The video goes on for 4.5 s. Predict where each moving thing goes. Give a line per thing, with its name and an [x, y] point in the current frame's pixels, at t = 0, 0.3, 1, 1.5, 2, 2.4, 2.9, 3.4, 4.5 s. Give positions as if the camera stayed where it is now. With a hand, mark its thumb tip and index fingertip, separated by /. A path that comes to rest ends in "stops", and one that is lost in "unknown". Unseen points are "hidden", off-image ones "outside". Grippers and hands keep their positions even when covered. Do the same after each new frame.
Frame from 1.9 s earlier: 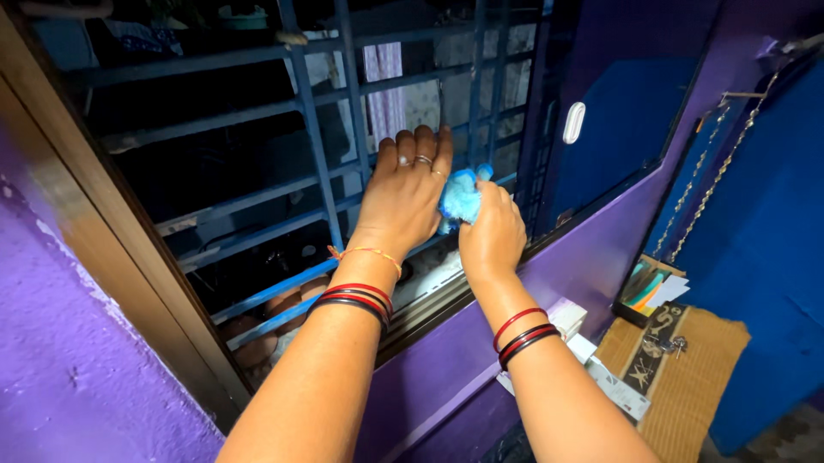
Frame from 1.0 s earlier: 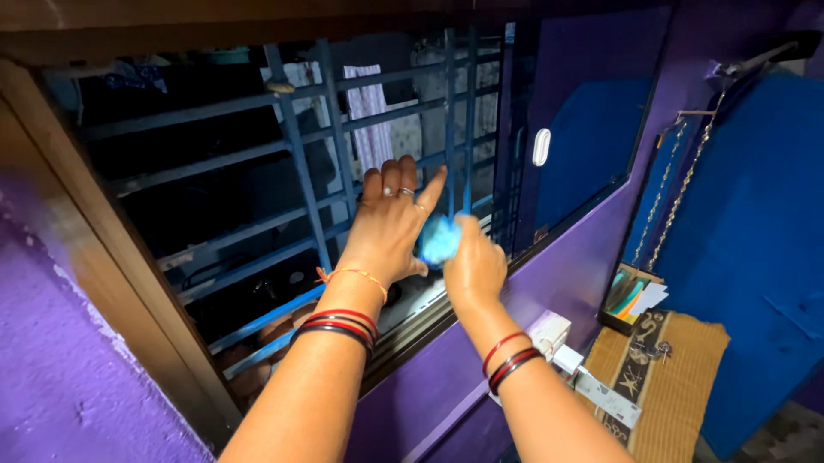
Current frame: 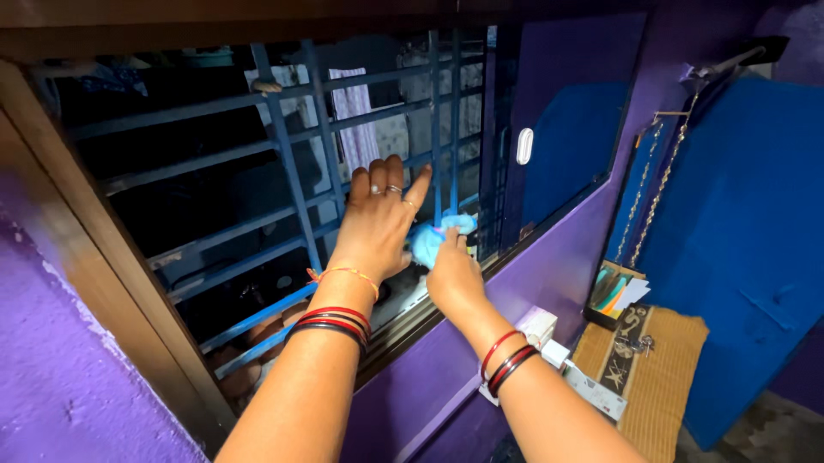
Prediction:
light blue cleaning cloth: [438, 238] [449, 208] [436, 224] [443, 221] [438, 211] [446, 236] [441, 226] [434, 180] [432, 100]
left hand: [398, 253]/[422, 164] [403, 253]/[422, 164] [403, 252]/[419, 169] [392, 245]/[418, 167] [394, 240]/[416, 166] [393, 228]/[416, 163] [394, 235]/[418, 164] [407, 244]/[413, 156] [406, 250]/[417, 174]
right hand: [439, 264]/[454, 223] [434, 224]/[455, 176] [433, 231]/[473, 182] [436, 248]/[448, 199] [442, 236]/[454, 181] [441, 273]/[448, 249] [448, 248]/[460, 211] [420, 186]/[434, 142] [441, 130]/[458, 55]

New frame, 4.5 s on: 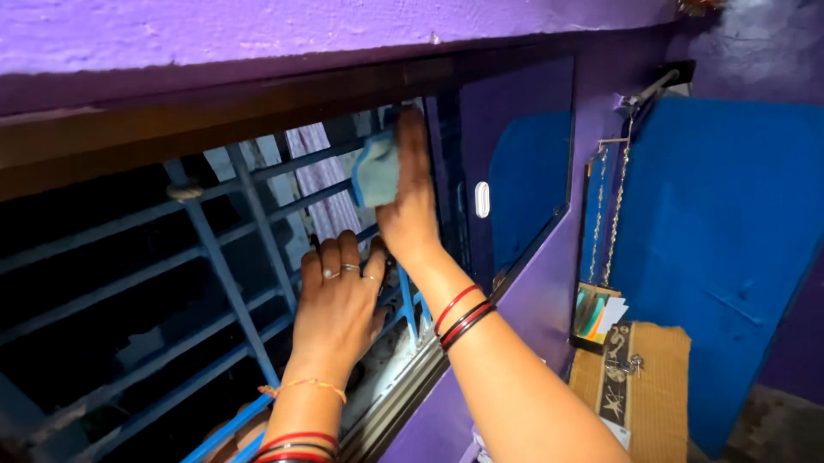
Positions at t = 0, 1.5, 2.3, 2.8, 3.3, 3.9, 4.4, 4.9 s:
light blue cleaning cloth: [382, 167] [406, 200] [417, 295] [442, 288] [500, 286] [412, 168] [435, 309] [411, 153]
left hand: [376, 318]/[377, 239] [376, 317]/[370, 247] [379, 311]/[365, 256] [382, 307]/[370, 255] [395, 288]/[358, 234] [385, 261]/[365, 238] stops
right hand: [395, 193]/[401, 124] [397, 235]/[403, 196] [427, 322]/[427, 301] [456, 300]/[452, 291] [497, 291]/[510, 259] [415, 183]/[435, 113] [437, 333]/[460, 276] [406, 184]/[445, 105]

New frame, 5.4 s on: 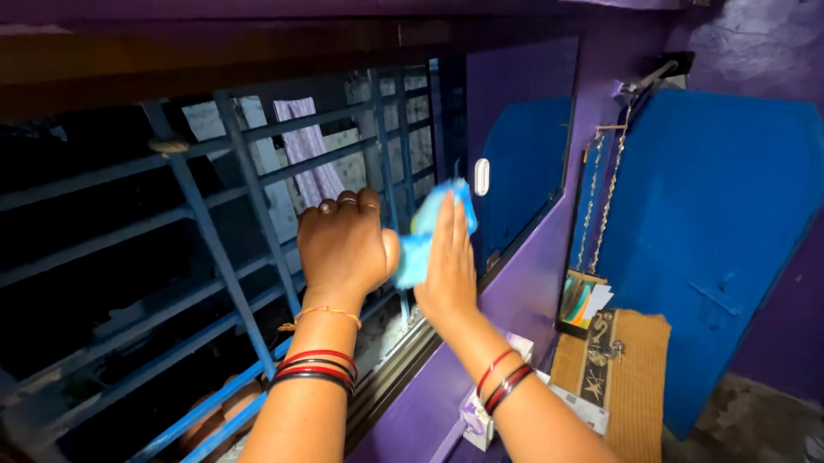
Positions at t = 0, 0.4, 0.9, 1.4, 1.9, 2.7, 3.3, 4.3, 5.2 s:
light blue cleaning cloth: [433, 234] [435, 299] [464, 81] [474, 238] [506, 148] [492, 256] [496, 68] [474, 162] [456, 166]
right hand: [416, 250]/[452, 195] [445, 312]/[451, 273] [455, 103]/[482, 45] [459, 247]/[492, 209] [494, 143]/[495, 126] [485, 256]/[502, 234] [493, 77]/[502, 44] [458, 158]/[490, 119] [433, 185]/[463, 138]

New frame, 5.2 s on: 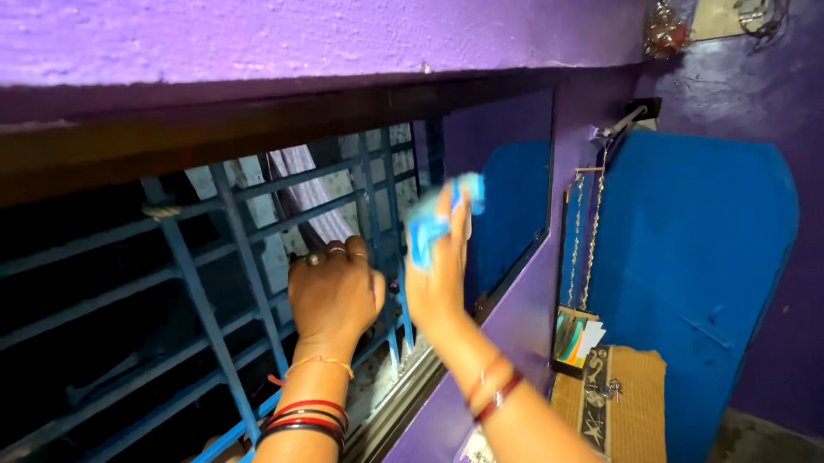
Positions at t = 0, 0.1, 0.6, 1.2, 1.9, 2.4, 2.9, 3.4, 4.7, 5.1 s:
light blue cleaning cloth: [442, 219] [435, 147] [445, 331] [490, 211] [513, 237] [480, 174] [515, 242] [475, 189] [520, 246] [477, 229]
left hand: [368, 268]/[352, 257] [371, 267]/[354, 254] [366, 264]/[350, 254] [408, 222]/[363, 218] [388, 213]/[362, 226] stops
right hand: [420, 237]/[448, 193] [416, 182]/[442, 128] [433, 351]/[446, 300] [486, 209]/[491, 187] [508, 237]/[506, 228] [477, 170]/[487, 144] [510, 239]/[509, 231] [480, 174]/[493, 145] [527, 227]/[535, 219] [484, 221]/[498, 192]

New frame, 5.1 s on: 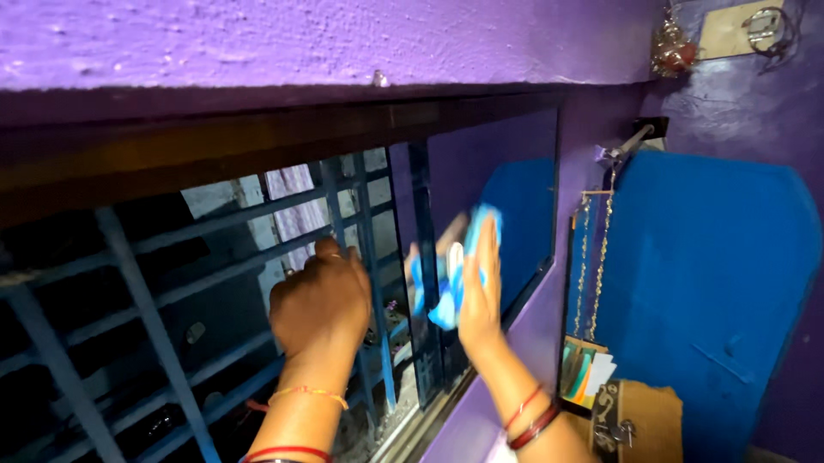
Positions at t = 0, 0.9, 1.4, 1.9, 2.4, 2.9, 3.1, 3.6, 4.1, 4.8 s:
light blue cleaning cloth: [466, 268] [524, 278] [486, 191] [547, 149] [544, 252] [481, 323] [442, 338] [514, 257] [456, 326] [446, 271]
left hand: [356, 253]/[331, 261] [353, 245]/[330, 257] [354, 254]/[328, 262] [359, 250]/[332, 253] [350, 243]/[322, 247] [341, 246]/[315, 250] [340, 248]/[314, 251] [343, 250]/[317, 256] stops
right hand: [473, 260]/[489, 225] [533, 262]/[530, 254] [483, 174]/[497, 137] [559, 130]/[558, 113] [554, 235]/[546, 230] [486, 307]/[502, 288] [444, 324]/[466, 290] [523, 241]/[531, 223] [456, 320]/[473, 290] [432, 289]/[459, 244]

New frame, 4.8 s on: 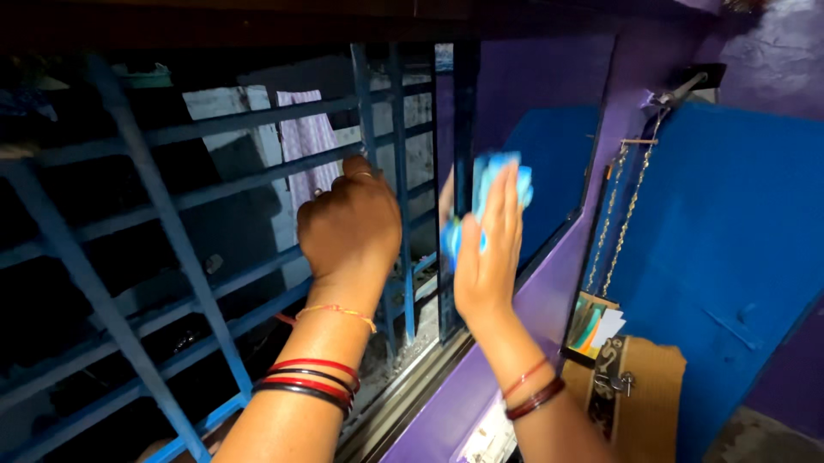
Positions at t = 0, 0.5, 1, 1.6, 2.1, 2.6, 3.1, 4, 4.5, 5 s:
light blue cleaning cloth: [487, 206] [474, 302] [482, 291] [490, 321] [487, 312] [475, 289] [469, 113] [455, 329] [471, 104] [452, 309]
left hand: [379, 177]/[354, 178] [374, 168]/[357, 170] [375, 173]/[357, 168] [375, 174]/[362, 166] [377, 175]/[361, 159] [376, 170]/[367, 166] [373, 176]/[363, 172] [368, 179]/[357, 168] [384, 181]/[364, 180] [372, 182]/[360, 176]
right hand: [471, 224]/[503, 177] [467, 318]/[469, 290] [474, 308]/[472, 283] [482, 316]/[483, 305] [476, 305]/[481, 303] [466, 289]/[472, 288] [458, 117]/[490, 83] [460, 331]/[460, 323] [418, 172]/[459, 101] [437, 349]/[454, 305]

